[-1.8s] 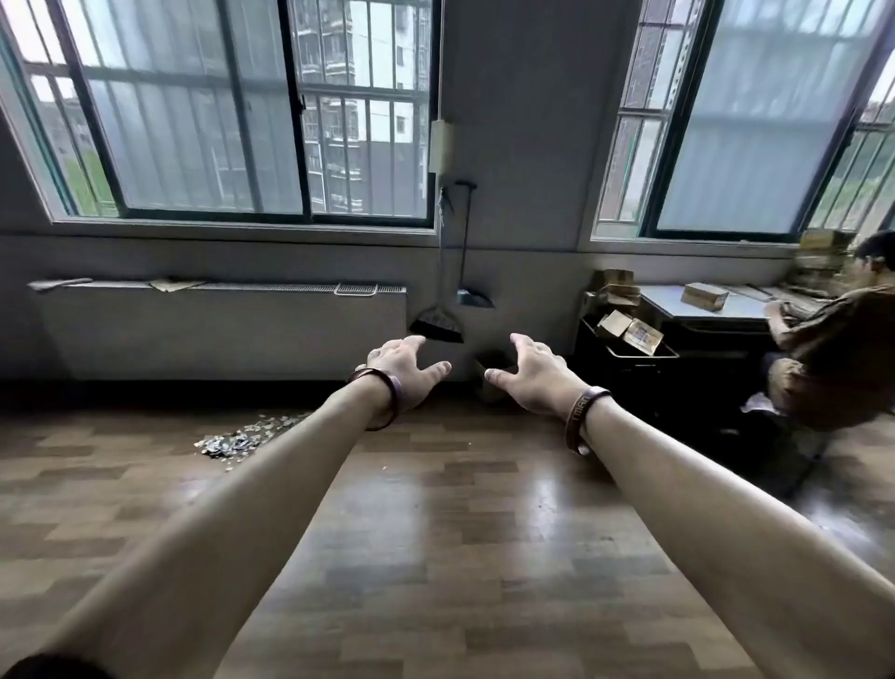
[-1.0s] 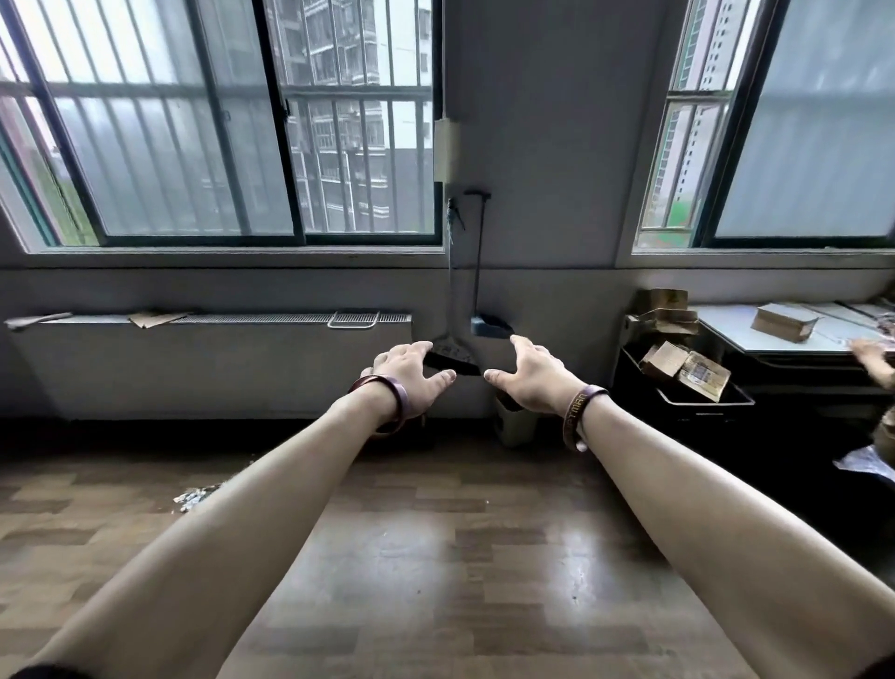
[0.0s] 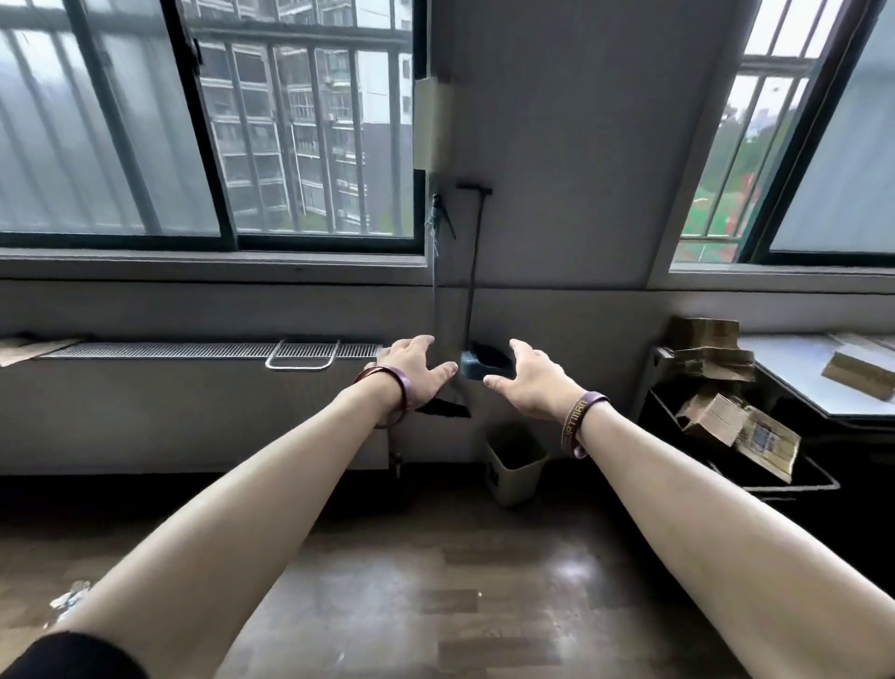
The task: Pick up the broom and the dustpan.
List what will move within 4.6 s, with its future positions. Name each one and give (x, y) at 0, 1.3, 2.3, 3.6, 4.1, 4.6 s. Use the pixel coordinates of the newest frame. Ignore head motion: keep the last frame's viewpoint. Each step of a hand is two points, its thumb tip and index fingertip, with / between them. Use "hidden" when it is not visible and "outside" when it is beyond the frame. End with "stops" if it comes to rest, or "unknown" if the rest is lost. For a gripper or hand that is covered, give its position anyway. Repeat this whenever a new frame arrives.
white broom with blue ribbon: (435, 315) (435, 315) (434, 308) (411, 376) (366, 407) (297, 468)
blue long-handled dustpan: (481, 358) (481, 358) (483, 356) (470, 406) (418, 429) (364, 479)
left hand: (453, 364)/(429, 337) (470, 255)/(455, 247) (440, 232)/(430, 230) (416, 279)/(407, 272) (360, 296)/(359, 299) (264, 346)/(260, 351)
right hand: (485, 376)/(514, 341) (491, 260)/(502, 249) (475, 227)/(481, 230) (430, 269)/(435, 277) (368, 318)/(370, 322) (279, 367)/(274, 368)

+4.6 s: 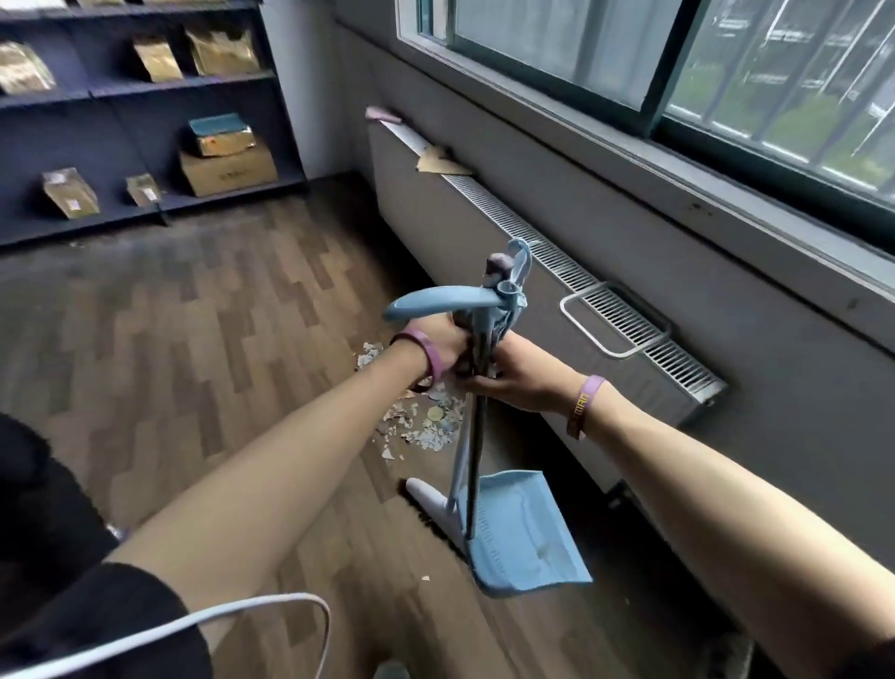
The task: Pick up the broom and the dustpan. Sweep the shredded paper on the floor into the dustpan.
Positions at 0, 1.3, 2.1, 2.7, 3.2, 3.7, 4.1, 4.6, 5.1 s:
white broom with blue ribbon: (460, 455) (341, 355) (357, 246) (369, 224) (372, 223) (366, 273) (357, 268) (357, 280) (360, 280)
blue long-handled dustpan: (517, 529) (359, 343) (336, 254) (293, 259) (312, 246) (317, 263) (321, 272) (329, 277) (336, 281)
left hand: (479, 330)/(475, 329) (321, 233)/(309, 251) (317, 185)/(301, 186) (313, 206)/(299, 207) (310, 216)/(299, 219) (318, 228)/(308, 234) (323, 233)/(328, 241) (327, 242)/(335, 251) (334, 244)/(341, 252)
right hand: (458, 380)/(460, 371) (337, 301)/(324, 280) (377, 213)/(373, 191) (373, 211)/(366, 205) (356, 208)/(360, 213) (335, 271)/(353, 269) (317, 266)/(319, 263) (323, 289)/(325, 285) (335, 284)/(340, 286)

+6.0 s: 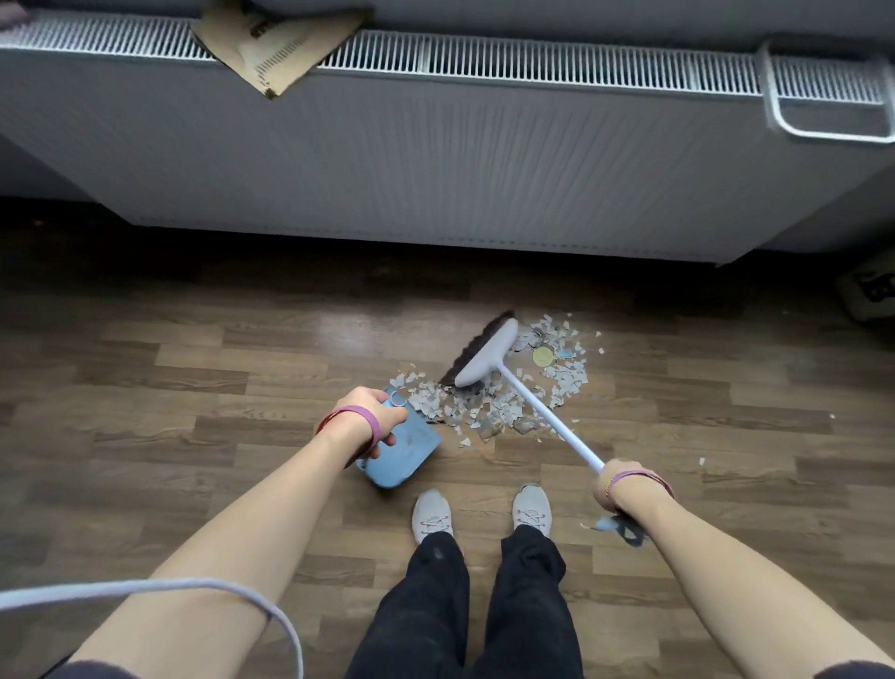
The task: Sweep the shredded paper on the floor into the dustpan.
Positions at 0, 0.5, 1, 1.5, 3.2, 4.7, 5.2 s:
white broom with blue ribbon: (538, 406) (455, 383) (470, 422) (591, 430) (459, 419) (462, 420) (471, 359)
blue long-handled dustpan: (401, 445) (338, 455) (332, 472) (441, 428) (427, 417) (406, 422) (388, 374)
pile of shredded paper: (510, 385) (491, 387) (507, 384) (561, 385) (466, 399) (437, 400) (409, 370)
left hand: (395, 412)/(392, 409) (320, 429)/(322, 420) (327, 435)/(317, 417) (437, 398)/(430, 391) (432, 397)/(426, 387) (418, 404)/(412, 401) (386, 356)/(378, 357)
right hand: (611, 488)/(604, 478) (525, 434)/(508, 426) (575, 472)/(537, 449) (720, 506)/(666, 477) (495, 512)/(484, 509) (504, 493)/(493, 491) (468, 410)/(455, 412)

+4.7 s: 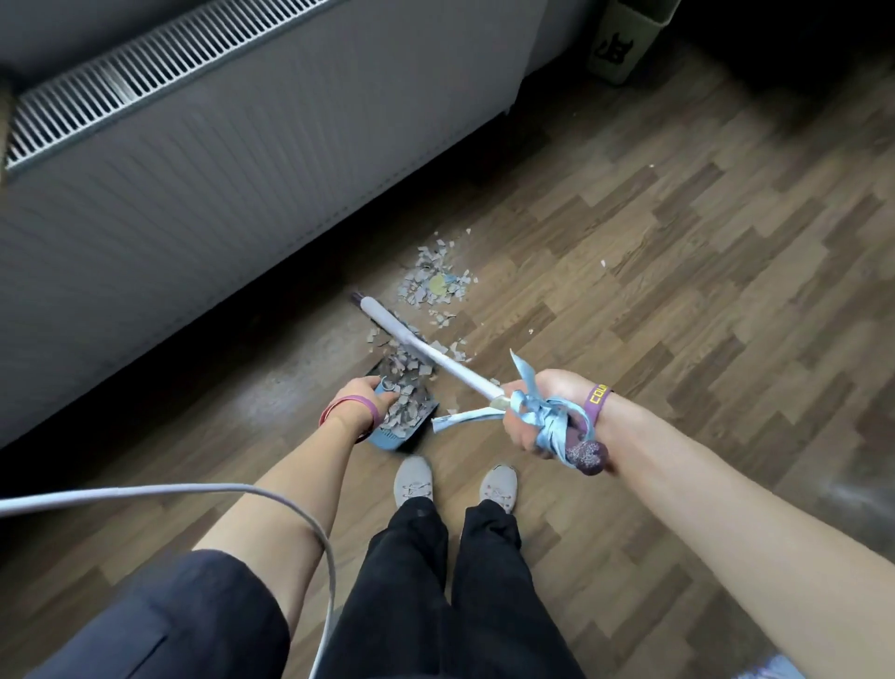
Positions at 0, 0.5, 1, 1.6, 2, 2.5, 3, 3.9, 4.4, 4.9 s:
white broom with blue ribbon: (450, 367) (411, 319) (378, 379) (445, 328) (501, 322) (579, 319) (767, 182) outside outside outside
blue long-handled dustpan: (401, 413) (352, 391) (353, 398) (372, 391) (411, 376) (483, 335) (635, 218) outside outside outside
pile of shredded paper: (410, 375) (351, 367) (340, 363) (384, 379) (422, 367) (489, 328) (636, 218) outside outside outside
left hand: (398, 391)/(391, 393) (339, 378)/(330, 385) (348, 377)/(341, 380) (373, 343)/(359, 354) (412, 318)/(395, 332) (489, 287)/(466, 302) (642, 172)/(635, 182) outside outside outside
right hand: (524, 390)/(518, 393) (442, 359)/(436, 369) (442, 433)/(455, 423) (512, 364)/(513, 387) (572, 374)/(573, 384) (637, 362)/(660, 369) (807, 202)/(836, 191) outside unknown

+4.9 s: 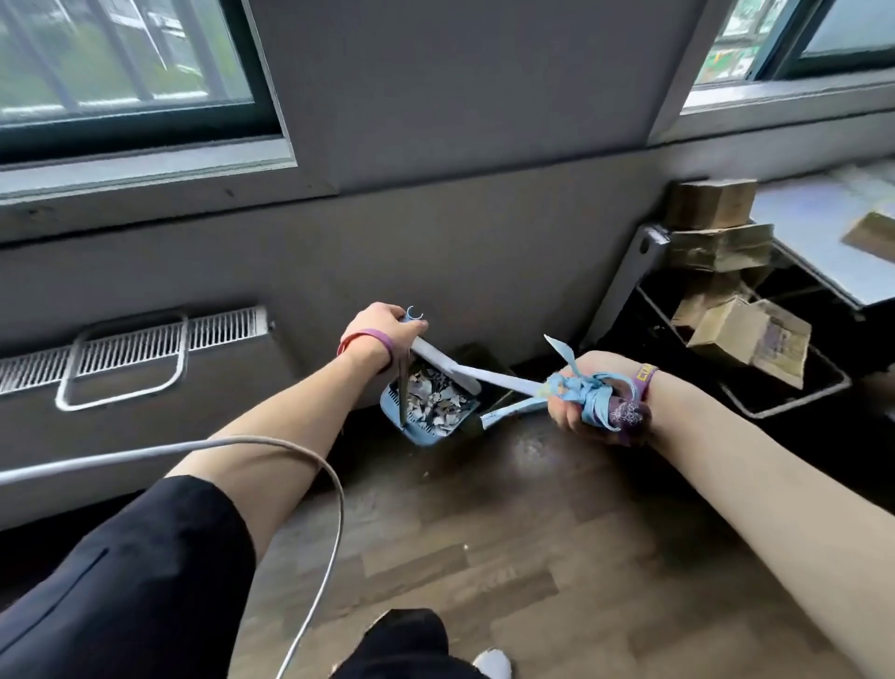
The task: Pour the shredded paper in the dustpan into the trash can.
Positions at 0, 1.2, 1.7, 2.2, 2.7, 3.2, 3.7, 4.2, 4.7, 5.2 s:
white broom with blue ribbon: (496, 379) (649, 305) (674, 302) (687, 300) (702, 294) (702, 295) (710, 281) (696, 301) (704, 300) (712, 299)
blue long-handled dustpan: (427, 403) (538, 335) (544, 342) (539, 339) (543, 336) (545, 335) (542, 329) (548, 340) (581, 332) (572, 366)
pile of shredded paper: (435, 399) (548, 328) (559, 336) (558, 338) (564, 339) outside stops
left hand: (426, 320)/(411, 337) (576, 356)/(562, 355) (587, 388)/(577, 387) (590, 396)/(583, 395) (606, 403)/(599, 401) (614, 408)/(606, 405) (611, 399)/(603, 395) (604, 401)/(598, 397) (570, 324)/(557, 337) (532, 347)/(532, 369)
right hand: (555, 387)/(554, 389) (687, 316)/(703, 311) (707, 311)/(731, 300) (722, 304)/(744, 291) (752, 291)/(732, 287) (734, 295)/(751, 285) (742, 287)/(771, 279) (722, 308)/(762, 298) unknown

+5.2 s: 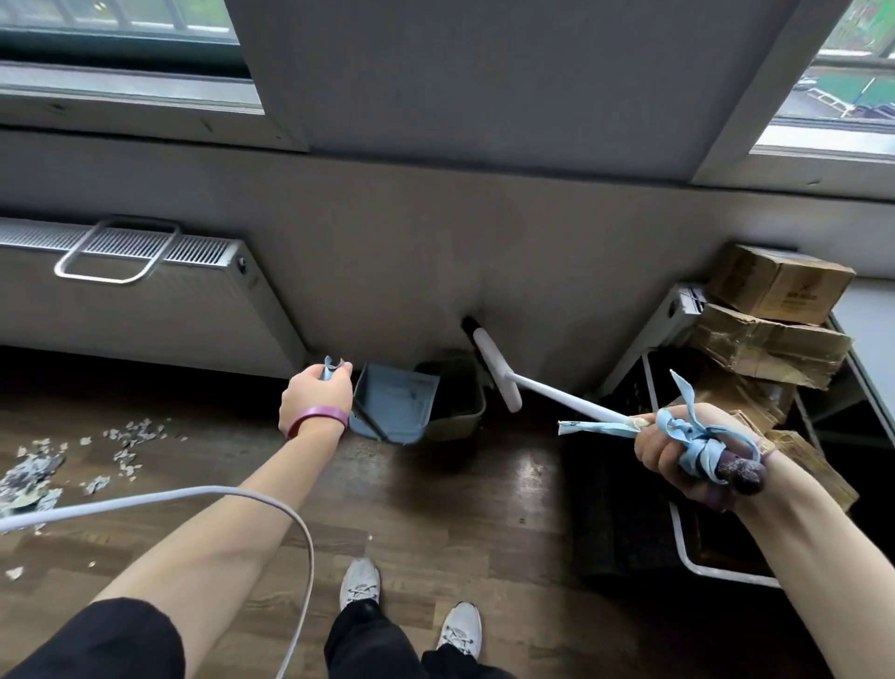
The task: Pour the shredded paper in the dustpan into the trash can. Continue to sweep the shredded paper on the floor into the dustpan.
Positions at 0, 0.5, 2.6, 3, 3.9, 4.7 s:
white broom with blue ribbon: (537, 391) (551, 394) (92, 593) (174, 537) (203, 497) outside
blue long-handled dustpan: (392, 403) (371, 401) (23, 590) (18, 568) (42, 517) outside
left hand: (345, 364)/(340, 387) (309, 393)/(309, 422) outside (3, 566)/(7, 572) outside outside

